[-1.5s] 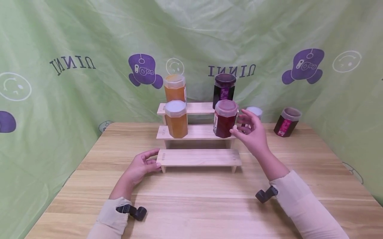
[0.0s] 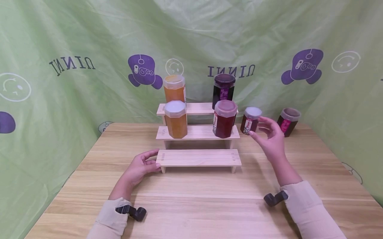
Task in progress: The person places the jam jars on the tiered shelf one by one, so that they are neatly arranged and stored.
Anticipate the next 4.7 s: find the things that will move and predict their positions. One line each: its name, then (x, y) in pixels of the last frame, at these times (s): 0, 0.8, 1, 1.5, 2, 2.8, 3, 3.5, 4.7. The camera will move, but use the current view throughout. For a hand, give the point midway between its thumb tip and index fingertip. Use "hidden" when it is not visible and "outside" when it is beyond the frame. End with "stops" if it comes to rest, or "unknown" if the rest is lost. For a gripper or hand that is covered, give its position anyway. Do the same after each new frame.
right hand: (257, 125) (263, 123) (264, 123) (264, 122) (263, 118) (259, 115) (258, 115) (256, 116) (255, 122)

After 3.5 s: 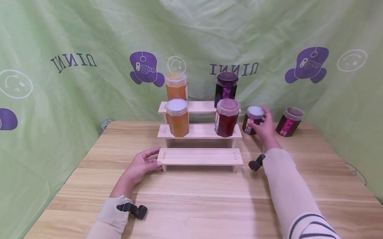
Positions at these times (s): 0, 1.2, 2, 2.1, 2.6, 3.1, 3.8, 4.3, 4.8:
dark red jam jar with white lid: (253, 120) (252, 127) (253, 132) (253, 133) (254, 135) (255, 137) (256, 139) stops
right hand: (258, 115) (258, 121) (258, 127) (259, 127) (259, 129) (260, 131) (262, 133) stops

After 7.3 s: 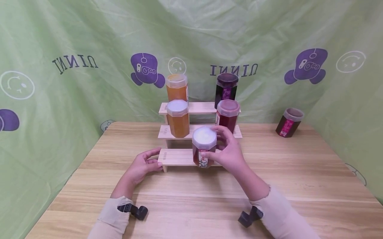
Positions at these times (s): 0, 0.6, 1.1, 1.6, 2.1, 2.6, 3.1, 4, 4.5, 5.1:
dark red jam jar with white lid: (204, 147) (191, 151) (184, 148) (180, 146) stops
right hand: (206, 141) (191, 145) (184, 143) (180, 140) (181, 140) (187, 142) (199, 143) (221, 146) (233, 141) (248, 134)

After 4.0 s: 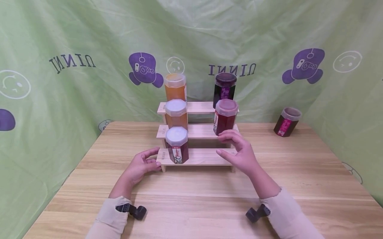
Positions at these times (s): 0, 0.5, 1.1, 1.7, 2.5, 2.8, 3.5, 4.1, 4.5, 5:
right hand: (219, 146) (231, 141) (246, 133) (260, 129) (281, 128) (282, 129) (290, 126) (297, 123) (297, 118) (292, 117)

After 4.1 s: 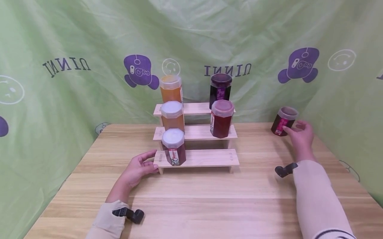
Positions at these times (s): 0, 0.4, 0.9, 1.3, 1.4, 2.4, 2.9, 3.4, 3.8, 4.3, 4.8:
dark jam jar with bright pink label: (285, 121) (285, 121) (284, 122) (283, 124) (283, 124) (279, 129) (276, 132) (274, 134) (272, 136) (269, 138) (267, 138)
right hand: (294, 122) (294, 117) (289, 116) (290, 117) (289, 117) (286, 121) (284, 123) (282, 125) (280, 127) (276, 129) (274, 130)

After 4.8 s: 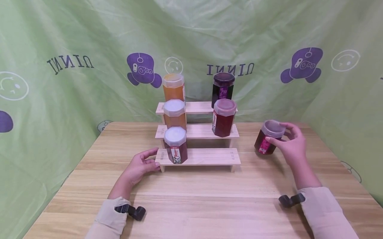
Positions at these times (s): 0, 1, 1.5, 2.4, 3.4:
dark jam jar with bright pink label: (269, 137) (263, 138) (259, 138) (245, 143) (228, 145)
right hand: (276, 130) (268, 132) (265, 133) (250, 137) (232, 140)

